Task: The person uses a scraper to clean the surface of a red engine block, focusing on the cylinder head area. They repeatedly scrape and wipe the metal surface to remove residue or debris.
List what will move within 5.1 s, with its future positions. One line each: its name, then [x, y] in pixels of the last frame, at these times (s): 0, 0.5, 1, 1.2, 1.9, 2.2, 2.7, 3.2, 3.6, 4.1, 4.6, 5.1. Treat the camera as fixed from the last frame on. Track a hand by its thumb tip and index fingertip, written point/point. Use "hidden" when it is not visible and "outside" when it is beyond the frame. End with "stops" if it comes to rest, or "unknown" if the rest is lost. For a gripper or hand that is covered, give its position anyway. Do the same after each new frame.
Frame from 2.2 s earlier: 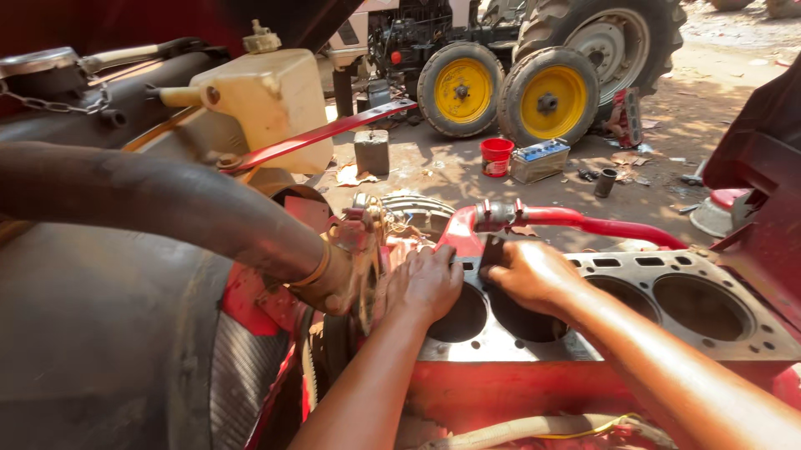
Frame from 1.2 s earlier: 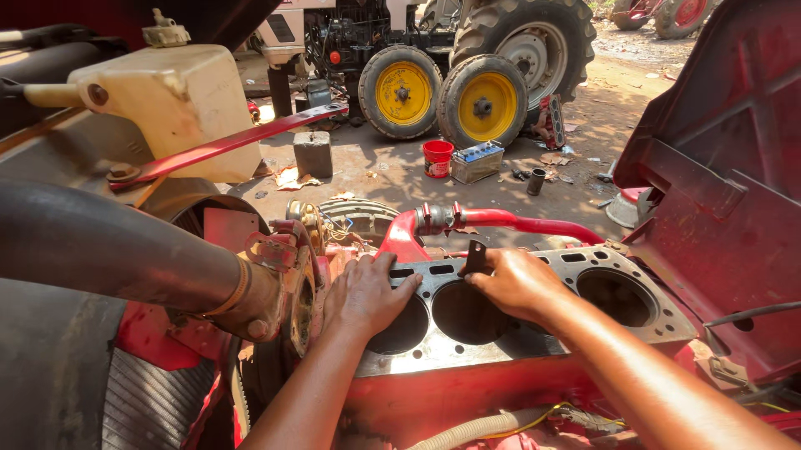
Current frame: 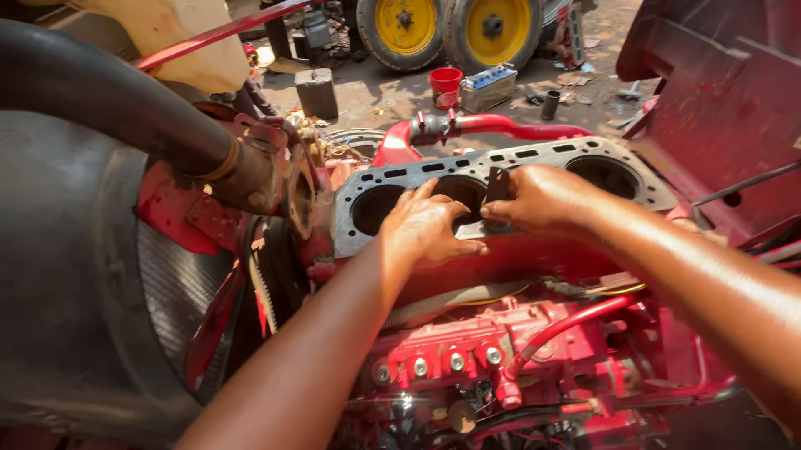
small dark flat scraper: [498, 188] [512, 182] [495, 180] [494, 177] [494, 185] [499, 177] [493, 182] [484, 202] [467, 191] [424, 195] [429, 205] [424, 213]
left hand: [483, 257]/[467, 207] [486, 242]/[458, 221] [482, 248]/[456, 216] [477, 249]/[454, 219] [481, 247]/[452, 219] [481, 246]/[453, 214] [471, 247]/[444, 219] [477, 248]/[441, 225] [467, 245]/[449, 233] [439, 252]/[409, 213] [419, 241]/[406, 228] [418, 243]/[413, 238]
right hand: [488, 208]/[513, 209] [493, 207]/[516, 202] [477, 205]/[494, 199] [477, 206]/[495, 193] [480, 205]/[508, 196] [482, 206]/[499, 201] [480, 208]/[494, 199] [477, 221]/[485, 216] [462, 214]/[461, 210] [419, 210]/[431, 210] [430, 225]/[426, 204] [423, 236]/[421, 227]

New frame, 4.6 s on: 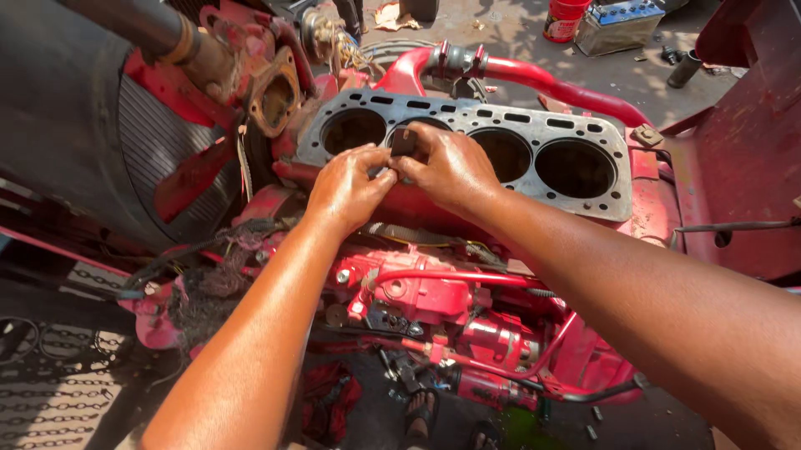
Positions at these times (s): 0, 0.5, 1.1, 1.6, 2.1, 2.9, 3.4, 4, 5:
small dark flat scraper: [403, 144] [404, 150] [399, 165] [408, 170] [401, 163] [386, 166] [380, 158] [401, 163] [381, 154]
left hand: [394, 175]/[390, 159] [389, 176]/[387, 170] [388, 185]/[364, 149] [372, 196]/[365, 160] [365, 208]/[370, 164] [363, 203]/[358, 164] [359, 202]/[357, 168] [353, 203]/[347, 163] [351, 192]/[346, 162]
right hand: [394, 162]/[404, 141] [390, 171]/[402, 162] [400, 178]/[391, 162] [392, 181]/[397, 165] [389, 170]/[394, 156] [383, 179]/[391, 165] [370, 173]/[376, 157] [387, 179]/[390, 164] [369, 170]/[374, 157]

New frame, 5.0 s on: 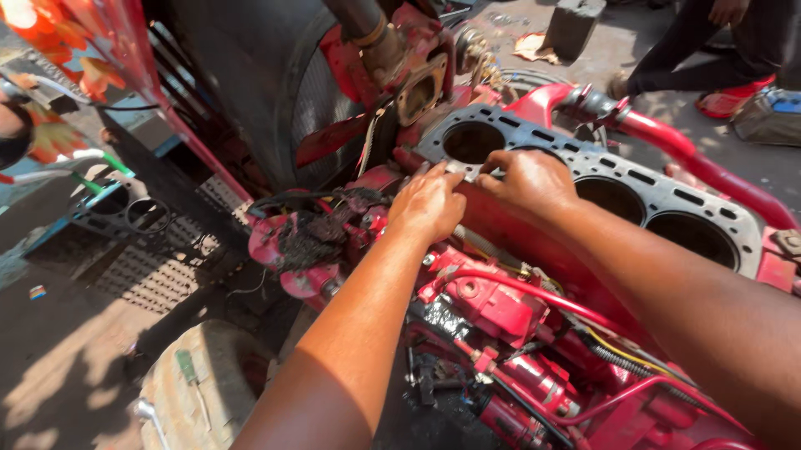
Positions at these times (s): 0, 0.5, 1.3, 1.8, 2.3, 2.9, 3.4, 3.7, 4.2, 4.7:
small dark flat scraper: [496, 174] [500, 180] [502, 176] [500, 177] [487, 167] [498, 178] [521, 187] [491, 184] [502, 155] [465, 150]
left hand: [455, 198]/[459, 170] [450, 197]/[456, 171] [455, 189]/[457, 166] [457, 187]/[461, 162] [458, 183]/[459, 159] [474, 180]/[471, 154] [448, 176]/[456, 149] [448, 186]/[459, 158] [447, 186]/[450, 158] [443, 183]/[444, 145]
right hand: [480, 185]/[488, 174] [490, 193]/[494, 181] [492, 189]/[498, 174] [487, 190]/[497, 178] [480, 181]/[487, 165] [483, 188]/[490, 166] [498, 195]/[508, 186] [473, 193]/[488, 178] [483, 163]/[494, 150] [447, 157]/[465, 149]

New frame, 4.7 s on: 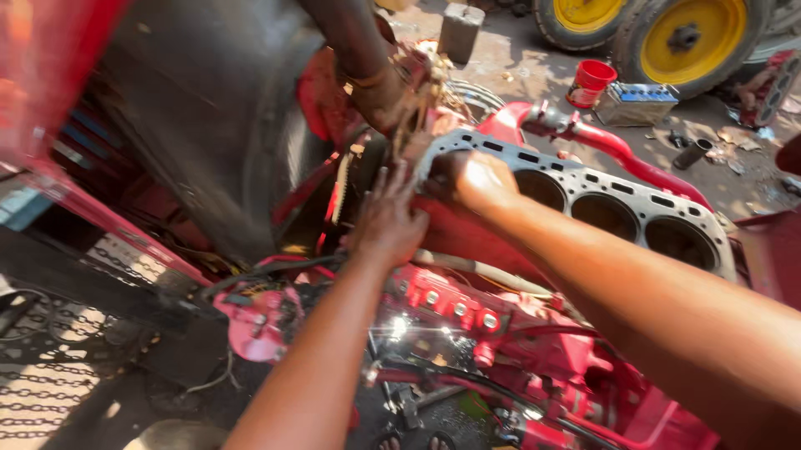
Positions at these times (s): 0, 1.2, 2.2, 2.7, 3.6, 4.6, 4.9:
left hand: [423, 213]/[414, 171] [412, 219]/[413, 179] [414, 219]/[409, 173] [410, 216]/[406, 176] [401, 216]/[402, 181] [417, 198]/[411, 180] [405, 193]/[411, 175]
right hand: [425, 186]/[437, 174] [432, 205]/[434, 189] [429, 205]/[434, 183] [438, 202]/[446, 188] [426, 208]/[436, 195] [431, 204]/[447, 190] [435, 196]/[446, 184]

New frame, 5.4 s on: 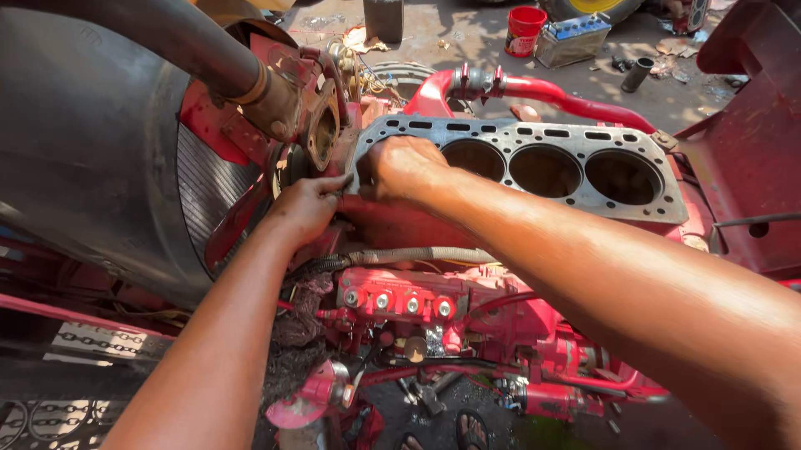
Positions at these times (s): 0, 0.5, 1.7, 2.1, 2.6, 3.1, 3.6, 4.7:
small dark flat scraper: [365, 170] [370, 174] [371, 183] [365, 178] [380, 175] [366, 173] [367, 176] [386, 184]
left hand: [336, 199]/[345, 178] [335, 201]/[347, 181] [355, 198]/[353, 182] [347, 216]/[338, 169] [346, 220]/[337, 184] [343, 219]/[343, 194] [343, 220]/[345, 197] [344, 220]/[342, 189]
right hand: [375, 198]/[386, 182] [368, 200]/[369, 179] [367, 198]/[364, 183] [365, 195]/[364, 184] [369, 194]/[368, 175] [359, 190]/[365, 180] [364, 193]/[364, 185] [375, 195]/[368, 172]

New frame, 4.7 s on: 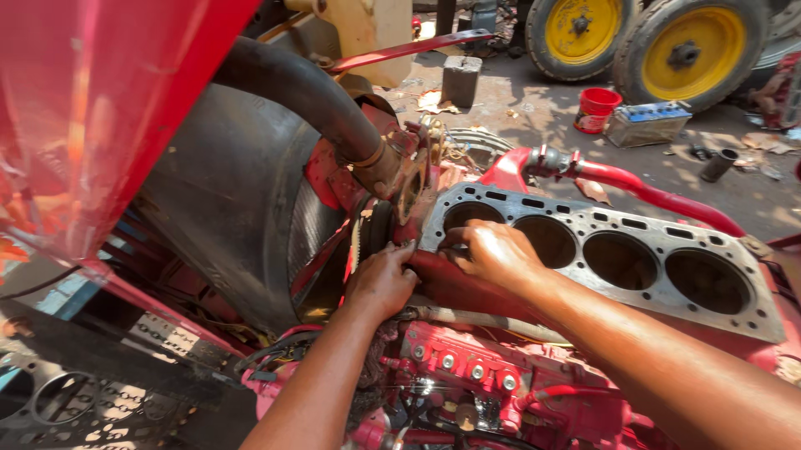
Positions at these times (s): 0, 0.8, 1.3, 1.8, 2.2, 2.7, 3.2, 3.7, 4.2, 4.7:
small dark flat scraper: [457, 247] [446, 241] [447, 247] [448, 247] [442, 240] [442, 243] stops

